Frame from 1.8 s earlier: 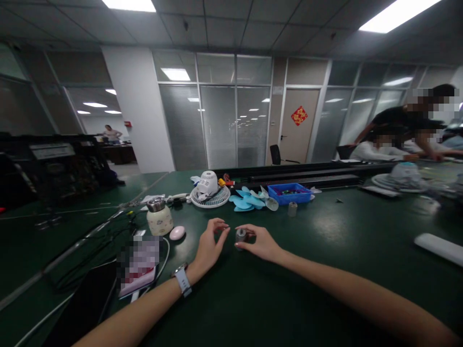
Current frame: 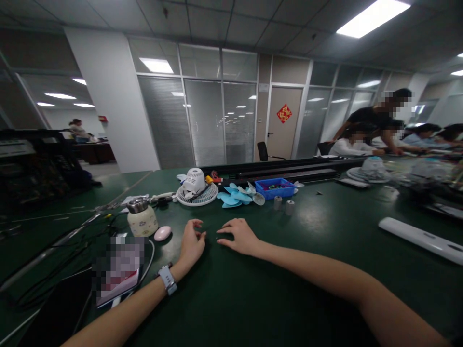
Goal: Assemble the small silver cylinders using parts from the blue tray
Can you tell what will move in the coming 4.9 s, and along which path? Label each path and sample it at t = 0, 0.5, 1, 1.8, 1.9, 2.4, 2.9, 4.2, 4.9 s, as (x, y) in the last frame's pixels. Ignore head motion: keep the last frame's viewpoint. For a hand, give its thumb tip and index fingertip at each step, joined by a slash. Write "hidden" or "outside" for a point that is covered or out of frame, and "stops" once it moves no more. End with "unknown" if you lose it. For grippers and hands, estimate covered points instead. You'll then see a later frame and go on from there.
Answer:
small silver cylinder: (278, 203) (278, 203) (278, 203) (278, 203) (278, 203) (278, 203) (278, 203) (232, 232) (235, 235)
left hand: (203, 232)/(201, 223) (203, 234)/(202, 224) (205, 233)/(202, 224) (240, 276)/(248, 274) (241, 276)/(248, 274) (241, 276)/(248, 274) (241, 276)/(248, 273) (225, 236)/(221, 224) (234, 225)/(229, 211)
right hand: (218, 242)/(216, 234) (286, 196)/(284, 195) (292, 200)/(290, 200) (287, 214)/(293, 206) (287, 214)/(293, 206) (288, 214)/(293, 207) (287, 214)/(293, 208) (229, 237)/(229, 232) (228, 242)/(229, 230)

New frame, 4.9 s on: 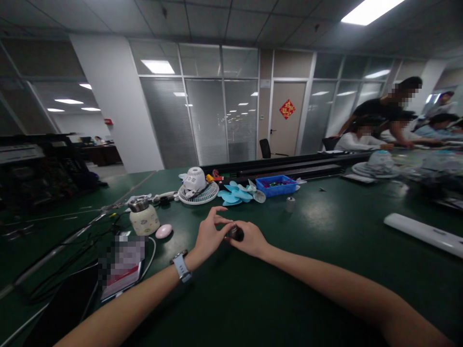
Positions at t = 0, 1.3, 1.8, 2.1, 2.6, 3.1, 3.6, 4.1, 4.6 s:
small silver cylinder: (290, 204) (290, 204) (290, 204) (290, 204) (290, 204) (290, 201) (258, 217) (225, 233) (223, 232)
small silver cylinder: (234, 233) hidden (276, 201) stops
left hand: (232, 223)/(227, 209) (213, 223)/(211, 223) (208, 222)/(205, 222) (209, 223)/(204, 222) (209, 223)/(205, 222) (211, 224)/(206, 223) (214, 226)/(209, 222) (223, 228)/(217, 217) (215, 221)/(209, 209)
right hand: (227, 240)/(228, 229) (267, 199)/(274, 190) (223, 236)/(222, 234) (261, 193)/(261, 193) (278, 191)/(279, 192) (284, 201)/(287, 191) (257, 224)/(257, 215) (223, 242)/(223, 233) (222, 243)/(225, 232)

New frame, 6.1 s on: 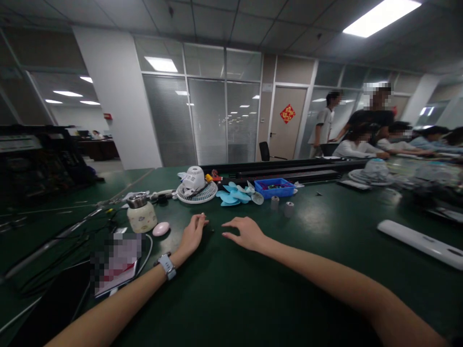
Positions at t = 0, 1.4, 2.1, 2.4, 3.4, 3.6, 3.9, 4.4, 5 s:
small silver cylinder: (275, 203) (275, 203) (227, 228) (225, 227) (274, 199) (275, 201) (276, 204) stops
left hand: (203, 216)/(206, 219) (209, 219)/(209, 222) (222, 225)/(219, 217) (224, 230)/(220, 218) (213, 232)/(208, 223) (214, 233)/(209, 223) (204, 218)/(201, 221) (205, 220)/(200, 221) (208, 224)/(204, 223)
right hand: (226, 235)/(224, 227) (278, 202)/(283, 193) (228, 234)/(221, 216) (221, 242)/(213, 222) (274, 203)/(271, 197) (276, 206)/(273, 200) (239, 215)/(236, 210) (220, 232)/(220, 229) (278, 199)/(279, 199)

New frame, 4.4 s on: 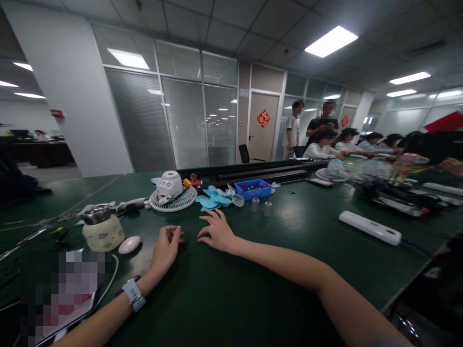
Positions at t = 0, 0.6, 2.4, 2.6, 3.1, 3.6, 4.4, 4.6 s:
small silver cylinder: (268, 208) (268, 208) (268, 208) (267, 210) (269, 207) (212, 233) (208, 242) (214, 236)
tiny dark screw: hidden hidden hidden hidden hidden hidden (199, 230) (201, 244)
left hand: (182, 228)/(177, 229) (186, 232)/(181, 231) outside (72, 269)/(99, 240) (197, 239)/(199, 225) (205, 235)/(209, 226) (197, 230)/(200, 231) (202, 243)/(203, 242)
right hand: (199, 239)/(199, 236) (257, 199)/(257, 198) (267, 215)/(273, 201) (264, 213)/(269, 204) (260, 211)/(267, 208) (209, 238)/(208, 233) (206, 252)/(206, 239) (215, 242)/(216, 231)

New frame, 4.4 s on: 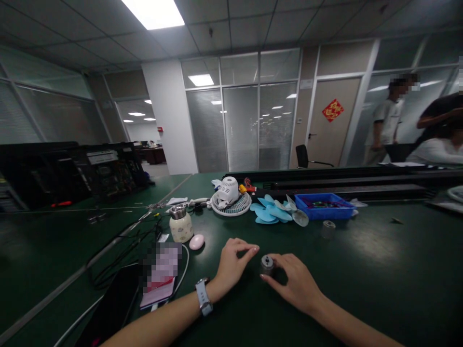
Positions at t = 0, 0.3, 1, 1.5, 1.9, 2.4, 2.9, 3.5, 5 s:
small silver cylinder: (267, 265) (273, 260) (347, 246) (345, 243) stops
tiny dark screw: (258, 249) (259, 264) (256, 263) (256, 263) hidden hidden hidden hidden hidden
left hand: (258, 249)/(259, 250) (261, 265)/(261, 262) (251, 250)/(252, 245) (244, 242)/(244, 243) (244, 242)/(244, 244) (245, 245)/(245, 245) (247, 246)/(246, 246) (248, 247)/(247, 247) (249, 249)/(246, 246)
right hand: (265, 276)/(265, 260) (277, 269)/(276, 254) (339, 247)/(348, 241) (288, 267)/(277, 255) (259, 264)/(253, 262) (349, 233)/(352, 233) (353, 241)/(354, 239) (351, 239)/(350, 237) (332, 228)/(337, 220)

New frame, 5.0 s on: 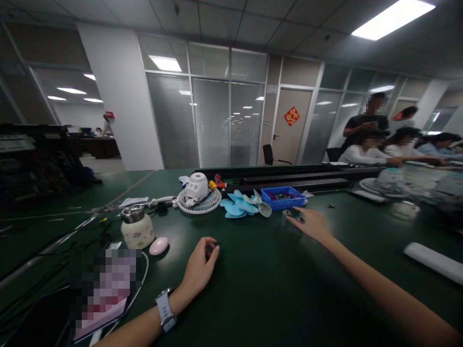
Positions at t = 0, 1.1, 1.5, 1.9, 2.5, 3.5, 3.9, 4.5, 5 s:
small silver cylinder: (287, 217) (230, 253) (229, 257) (229, 253) (232, 254) (291, 221) stops
left hand: (217, 247)/(215, 244) (226, 249)/(228, 242) (229, 251)/(228, 238) (228, 242)/(218, 228) (221, 256)/(214, 238) (211, 239)/(207, 236) (214, 240)/(209, 236) stops
right hand: (289, 217)/(293, 209) (228, 266)/(225, 247) (230, 265)/(226, 245) (230, 266)/(227, 241) (232, 262)/(228, 245) (236, 252)/(233, 243) (221, 258)/(220, 253) (295, 210)/(295, 210) (295, 215)/(297, 212)

